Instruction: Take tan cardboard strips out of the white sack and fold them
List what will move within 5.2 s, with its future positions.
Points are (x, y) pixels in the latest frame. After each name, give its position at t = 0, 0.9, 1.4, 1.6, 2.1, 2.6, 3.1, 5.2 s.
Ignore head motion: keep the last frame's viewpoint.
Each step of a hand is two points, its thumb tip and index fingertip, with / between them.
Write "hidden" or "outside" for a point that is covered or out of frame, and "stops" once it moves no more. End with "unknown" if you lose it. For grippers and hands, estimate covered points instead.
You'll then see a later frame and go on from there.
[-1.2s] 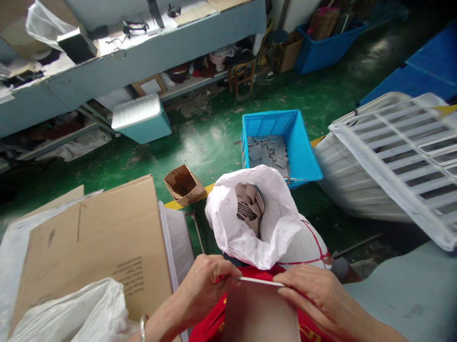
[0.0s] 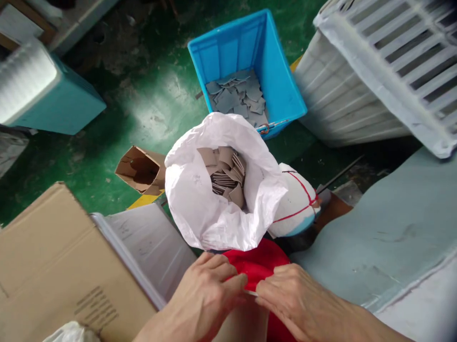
tan cardboard strip: (244, 319) (256, 238) (256, 214) (256, 205) (257, 185) (246, 211) (246, 211) hidden
tan cardboard strip: hidden hidden hidden (236, 165) (233, 175) (226, 205) (247, 223) (238, 230)
left hand: (244, 292)/(237, 292) (243, 170)/(242, 177) (238, 162)/(234, 164) (239, 162)/(235, 164) (226, 180)/(223, 187) (248, 218)/(243, 224) (242, 219)/(237, 223) (234, 223)/(229, 230)
right hand: (266, 301)/(268, 316) (267, 228)/(266, 240) unknown

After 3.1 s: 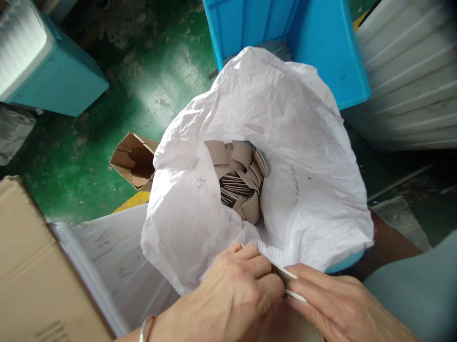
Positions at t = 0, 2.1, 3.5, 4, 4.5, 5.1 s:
tan cardboard strip: (284, 276) hidden (263, 231) (265, 235) (263, 224) (261, 211)
tan cardboard strip: (291, 314) (265, 307) (270, 246) (270, 251) (270, 243) (271, 232)
left hand: (276, 293)/(266, 304) (256, 286)/(246, 302) (209, 235)/(208, 234) (210, 209)/(216, 205) (218, 215)/(219, 215) (219, 217)/(218, 215)

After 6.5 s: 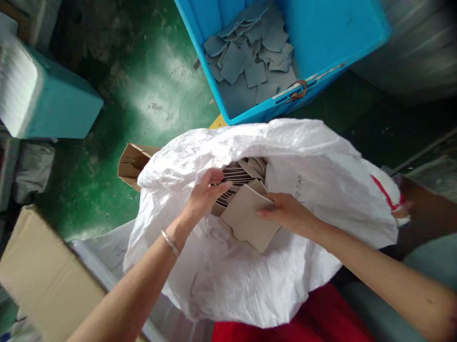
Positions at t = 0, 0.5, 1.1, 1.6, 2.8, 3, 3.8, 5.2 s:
tan cardboard strip: (248, 217) (240, 221) (234, 226) (230, 223) (224, 222) (221, 218) (218, 225) (245, 319)
stack of tan cardboard strips: (250, 211) (246, 211) (241, 218) (239, 212) (232, 209) (229, 204) (222, 205) (225, 200)
left hand: (231, 186)/(226, 178) (228, 215)/(231, 208) (229, 223)/(231, 214) (226, 224)/(225, 213) (217, 216)/(220, 211) (216, 214)/(219, 210) (213, 218)/(216, 216) (238, 306)/(235, 288)
right hand: (259, 211)/(253, 208) (252, 218)/(251, 211) (253, 230)/(248, 204) (256, 230)/(248, 227) (253, 228)/(241, 223) (249, 225)/(237, 221) (236, 241)/(228, 238) (258, 301)/(247, 286)

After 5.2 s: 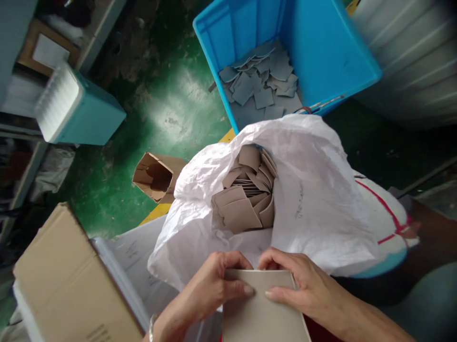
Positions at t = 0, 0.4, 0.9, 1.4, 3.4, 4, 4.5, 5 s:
tan cardboard strip: (263, 308) outside outside outside outside outside outside outside
left hand: (258, 294)/(252, 283) outside outside outside outside (249, 341)/outside outside (252, 341)/outside
right hand: (273, 295)/(264, 280) outside outside outside outside outside outside outside

